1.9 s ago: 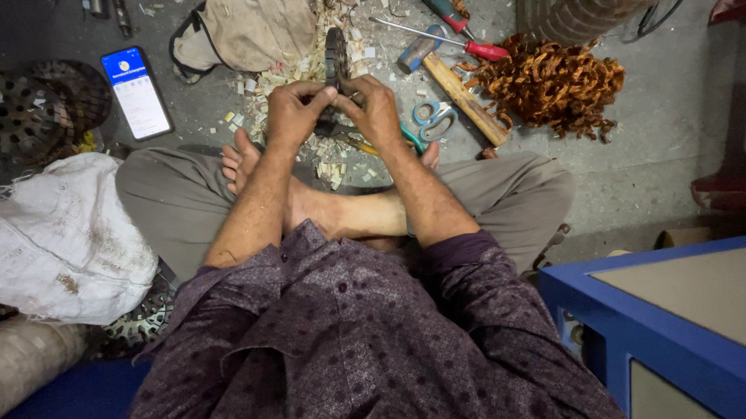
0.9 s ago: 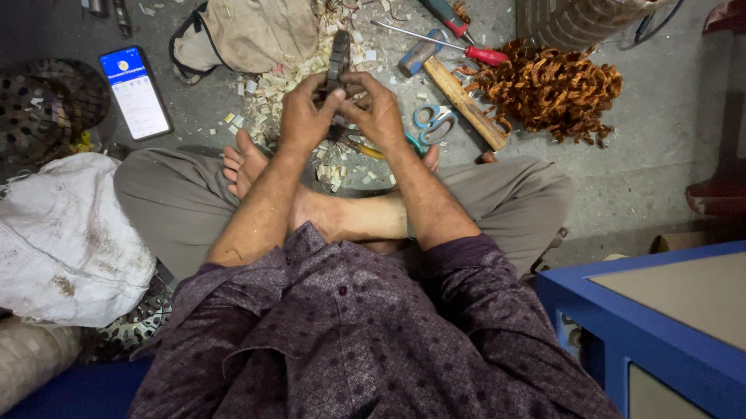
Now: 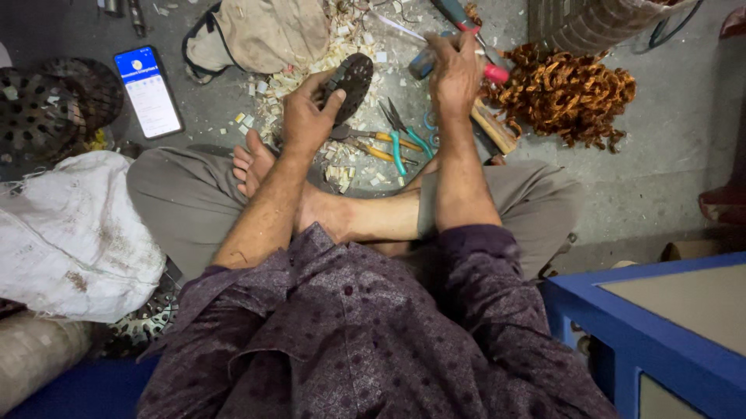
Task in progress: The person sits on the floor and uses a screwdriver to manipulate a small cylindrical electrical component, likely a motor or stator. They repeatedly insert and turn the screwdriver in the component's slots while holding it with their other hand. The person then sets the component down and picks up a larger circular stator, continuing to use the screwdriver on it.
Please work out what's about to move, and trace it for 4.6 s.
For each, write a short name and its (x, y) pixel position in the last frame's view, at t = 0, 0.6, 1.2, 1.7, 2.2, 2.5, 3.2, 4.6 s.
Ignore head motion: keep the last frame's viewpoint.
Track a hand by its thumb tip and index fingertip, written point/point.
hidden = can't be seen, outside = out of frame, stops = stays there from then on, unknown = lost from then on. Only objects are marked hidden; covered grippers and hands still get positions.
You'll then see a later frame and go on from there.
red-handled screwdriver: (449, 54) (444, 85) (444, 80) (461, 101) (441, 125) (437, 134) (430, 130) (433, 126)
left hand: (342, 93)/(334, 70) (345, 88)/(336, 69) (352, 91)/(344, 71) (359, 97)/(351, 65) (359, 103)/(352, 72) (354, 100)/(349, 69) (353, 99)/(346, 71) (351, 96)/(343, 72)
right hand: (437, 45)/(427, 34) (428, 81)/(404, 73) (400, 89)/(401, 77) (431, 93)/(414, 84) (407, 112)/(397, 101) (415, 126)/(403, 109) (408, 123)/(398, 111) (416, 111)/(402, 103)

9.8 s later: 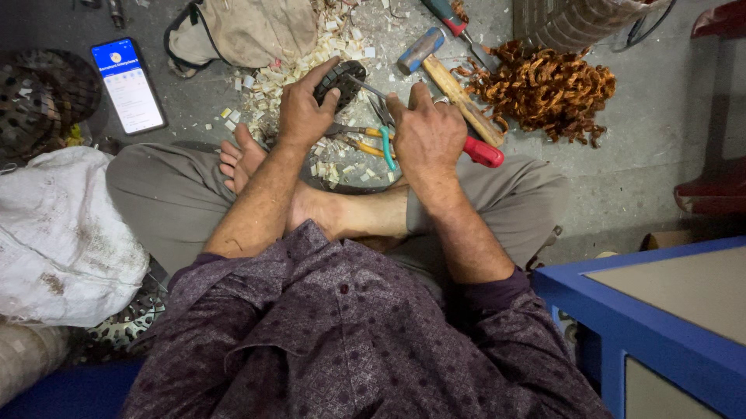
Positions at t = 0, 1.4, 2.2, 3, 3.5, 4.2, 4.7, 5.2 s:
red-handled screwdriver: (427, 120) (414, 125) (420, 126) (418, 126) (416, 126) (414, 133) (406, 132) (405, 136)
right hand: (403, 113)/(392, 97) (395, 116)/(386, 107) (403, 123)/(391, 112) (404, 125)/(388, 111) (402, 124)/(388, 108) (395, 125)/(387, 117) (390, 123)/(379, 113) (389, 127)/(377, 115)

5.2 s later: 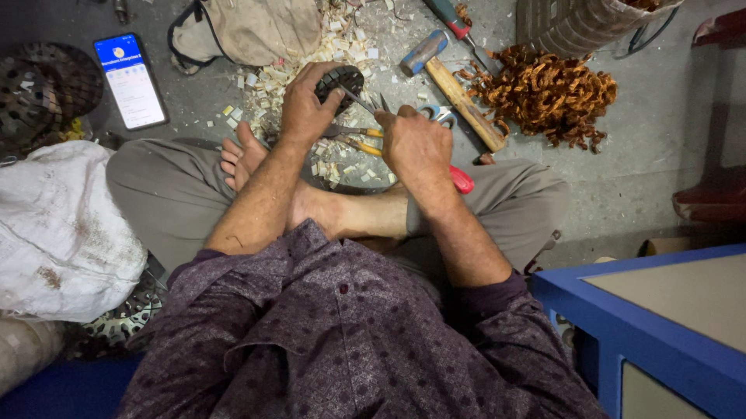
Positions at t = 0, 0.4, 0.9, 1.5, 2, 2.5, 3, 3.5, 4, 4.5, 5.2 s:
left hand: (340, 92)/(338, 65) (341, 94)/(338, 66) (336, 84)/(325, 64) (338, 84)/(334, 63) (340, 87)/(336, 66) (341, 85)/(330, 70) (338, 83)/(329, 70) (344, 89)/(332, 66) (338, 86)/(327, 56) (341, 89)/(328, 52) (333, 82)/(324, 59)

